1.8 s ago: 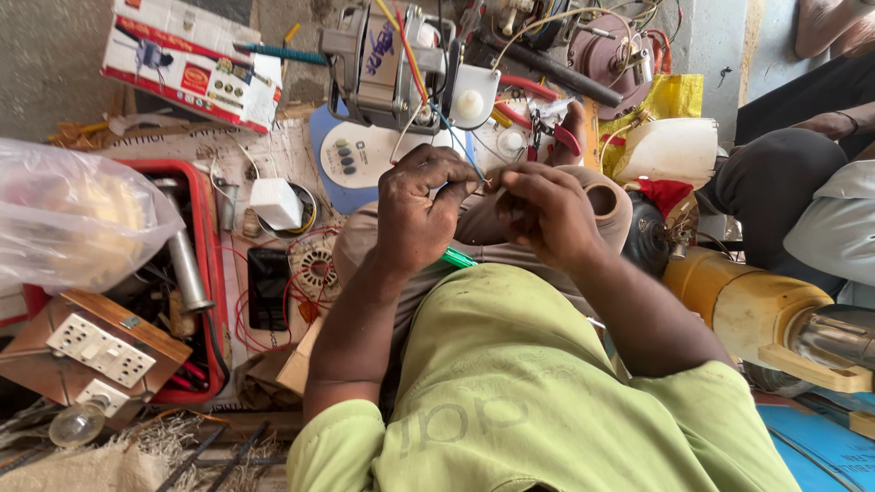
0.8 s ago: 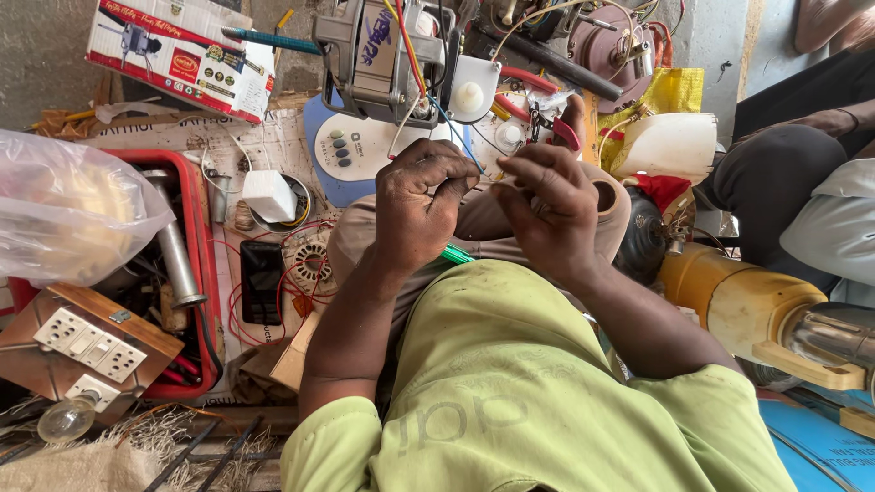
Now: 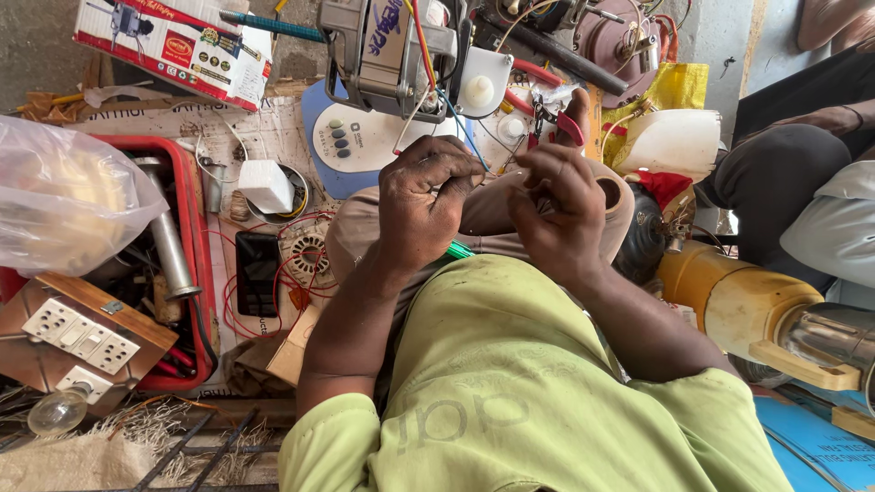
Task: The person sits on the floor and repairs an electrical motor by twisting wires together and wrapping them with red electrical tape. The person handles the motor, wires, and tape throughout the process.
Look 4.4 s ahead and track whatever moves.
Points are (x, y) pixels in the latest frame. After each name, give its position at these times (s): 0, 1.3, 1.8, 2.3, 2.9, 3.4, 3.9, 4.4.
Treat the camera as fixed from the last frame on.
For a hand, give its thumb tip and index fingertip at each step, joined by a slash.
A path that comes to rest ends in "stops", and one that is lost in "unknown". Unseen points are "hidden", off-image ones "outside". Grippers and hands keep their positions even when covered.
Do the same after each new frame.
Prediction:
joined blue and black motor wires: (469, 142) (477, 144) (474, 143) (487, 136) (485, 134) (482, 138) stops
right hand: (514, 191)/(523, 155) (502, 186)/(509, 174) (497, 207)/(503, 167) (532, 156)/(524, 160) (509, 148)/(510, 175) (509, 156)/(504, 163) (529, 121)/(516, 155) (508, 173)/(510, 158)

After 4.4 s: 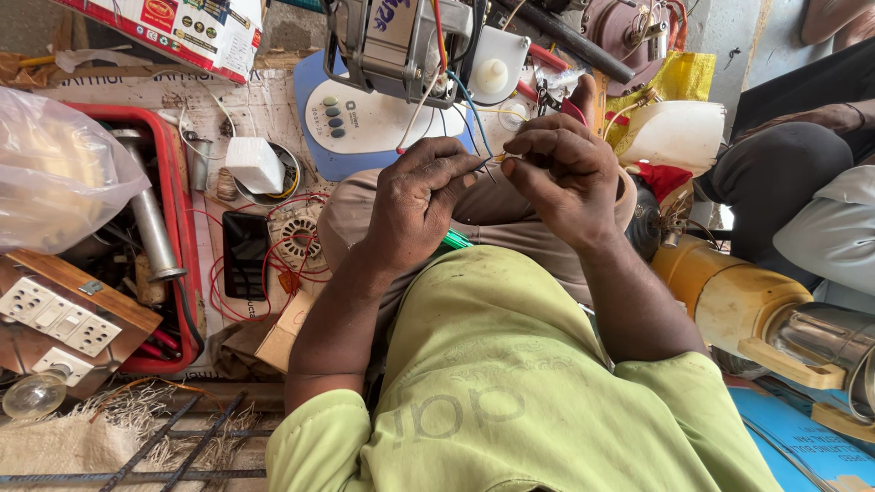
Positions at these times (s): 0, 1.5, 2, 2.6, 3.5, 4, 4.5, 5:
joined blue and black motor wires: (481, 130) (471, 131) (465, 128) (473, 131) (467, 138) stops
left hand: (468, 178)/(480, 158) (469, 182)/(477, 168) (472, 182)/(479, 169) (461, 207)/(468, 195) (462, 189)/(474, 169) (461, 181)/(462, 163) (459, 187)/(458, 176) (460, 185)/(461, 173)
right hand: (511, 168)/(514, 153) (497, 183)/(491, 171) (489, 170)/(492, 168) (468, 206)/(449, 181) (604, 68)/(556, 80) (558, 113)/(551, 106) (487, 178)/(481, 186) (479, 182)/(487, 193)

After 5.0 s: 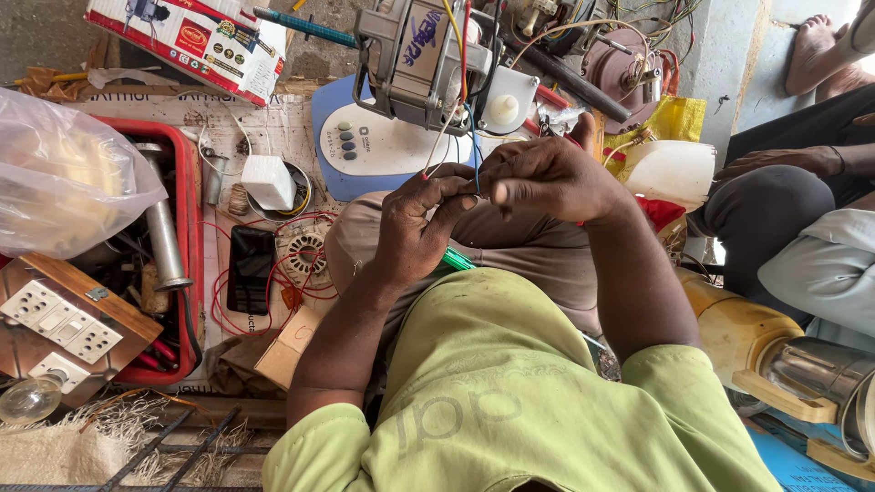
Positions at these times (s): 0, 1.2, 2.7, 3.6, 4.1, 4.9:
red electrical tape roll: (609, 204) (609, 204) (614, 197) (525, 167) (525, 168) (528, 183)
joined blue and black motor wires: (476, 156) (480, 113) hidden (511, 121) (509, 119) (516, 118)
left hand: (473, 200)/(474, 188) (485, 195)/(487, 142) (488, 163)/(496, 148) (501, 176)/(505, 144) (502, 175)/(506, 154) (496, 176)/(505, 162)
right hand: (491, 197)/(498, 208) (497, 166)/(500, 152) (608, 224)/(614, 205) (525, 207)/(531, 179) (525, 208)/(530, 178) (533, 219)/(534, 189)

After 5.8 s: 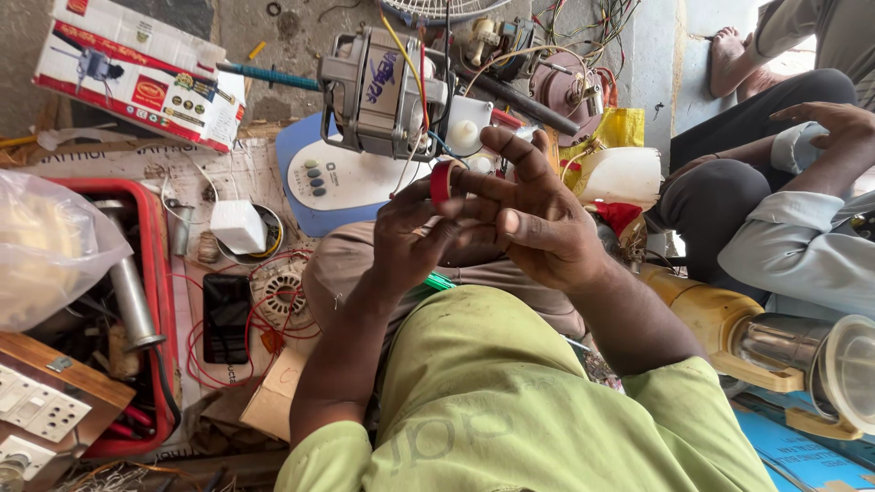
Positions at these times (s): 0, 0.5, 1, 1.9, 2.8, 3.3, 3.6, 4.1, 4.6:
red electrical tape roll: (448, 187) (457, 183) (467, 190) (468, 215) (477, 197) (476, 199) (464, 196) (432, 182) (418, 173)
joined blue and black motor wires: (453, 154) (449, 154) (445, 158) (449, 166) (435, 154) (437, 155) (430, 149) (422, 140) (409, 135)
left hand: (459, 214)/(463, 199) (451, 211)/(459, 197) (444, 214)/(442, 202) (444, 202)/(441, 200) (446, 184)/(447, 182) (445, 182)/(446, 181) (439, 181)/(443, 174) (438, 187)/(439, 173) (431, 196)/(430, 175)
right hand: (510, 219)/(491, 139) (480, 206)/(476, 185) (476, 227)/(472, 203) (472, 248)/(466, 225) (462, 228)/(461, 183) (463, 229)/(464, 199) (458, 208)/(446, 195) (465, 215)/(441, 186) (459, 208)/(440, 173)

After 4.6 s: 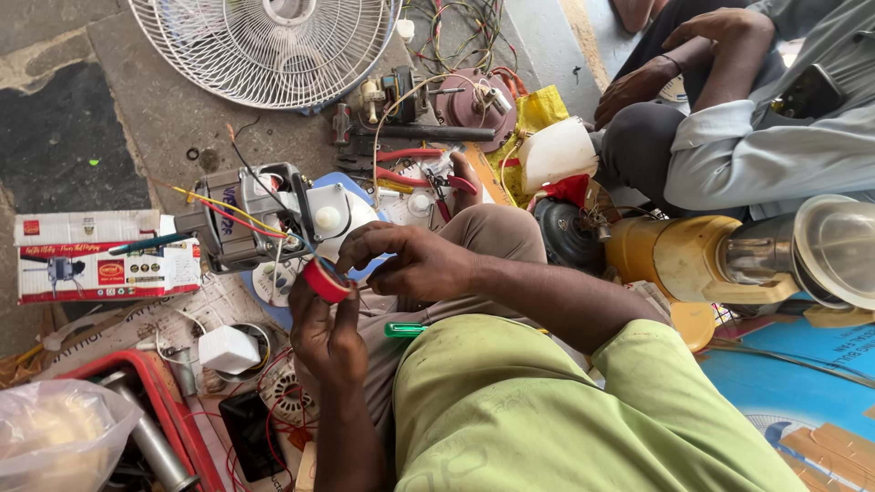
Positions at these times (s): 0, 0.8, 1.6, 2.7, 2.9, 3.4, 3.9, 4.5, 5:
red electrical tape roll: (327, 279) (351, 264) (382, 296) (377, 267) (379, 284) (332, 281) (373, 281) (338, 285) (369, 288)
joined blue and black motor wires: (306, 250) (318, 261) (356, 257) (345, 257) (344, 264) (327, 253) (340, 263) (334, 260) (343, 261)
left hand: (352, 288)/(342, 272) (343, 288)/(352, 293) (354, 302)/(352, 293) (356, 296)/(342, 283) (354, 295)/(348, 290) (335, 300)/(348, 297) (356, 300)/(345, 291) (340, 300)/(353, 298) (355, 302)/(345, 295)
right hand: (375, 290)/(340, 272) (372, 291)/(354, 276) (401, 331)/(387, 305) (399, 295)/(381, 270) (404, 317)/(379, 282) (377, 315)/(352, 281) (392, 309)/(368, 282) (372, 314)/(351, 283) (388, 317)/(368, 291)

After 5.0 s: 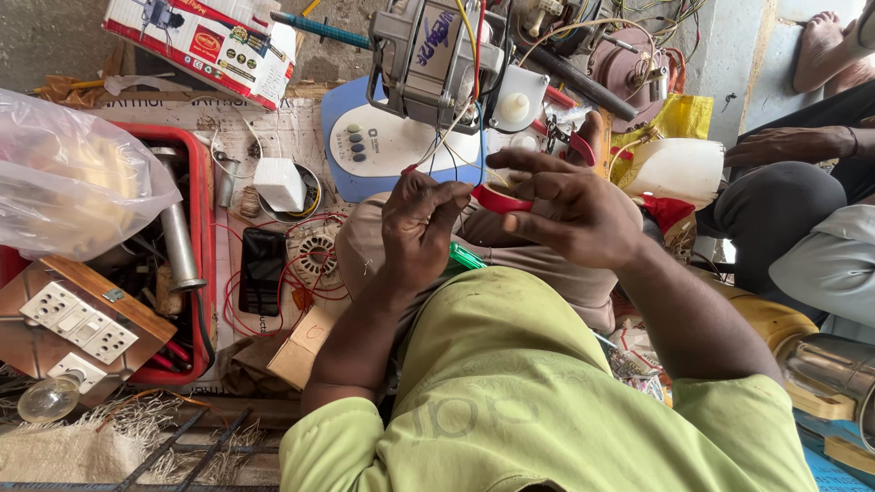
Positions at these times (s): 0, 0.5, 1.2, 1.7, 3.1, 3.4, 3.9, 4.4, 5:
red electrical tape roll: (503, 193) (483, 184) (501, 197) (484, 188) (474, 202) (493, 206) (452, 175) (473, 180) (496, 187)
left hand: (465, 198)/(466, 186) (456, 187)/(463, 201) (471, 203)/(473, 189) (457, 195)/(462, 211) (478, 217)/(469, 180) (465, 209)/(463, 194) (453, 202)/(463, 203) (451, 189)/(461, 207) (473, 214)/(470, 204)
right hand: (509, 231)/(496, 195) (486, 228)/(481, 178) (521, 236)/(485, 179) (485, 232)/(485, 193) (487, 230)/(481, 200) (491, 236)/(483, 199) (476, 220)/(455, 178) (484, 222)/(477, 191) (517, 187)/(483, 176)

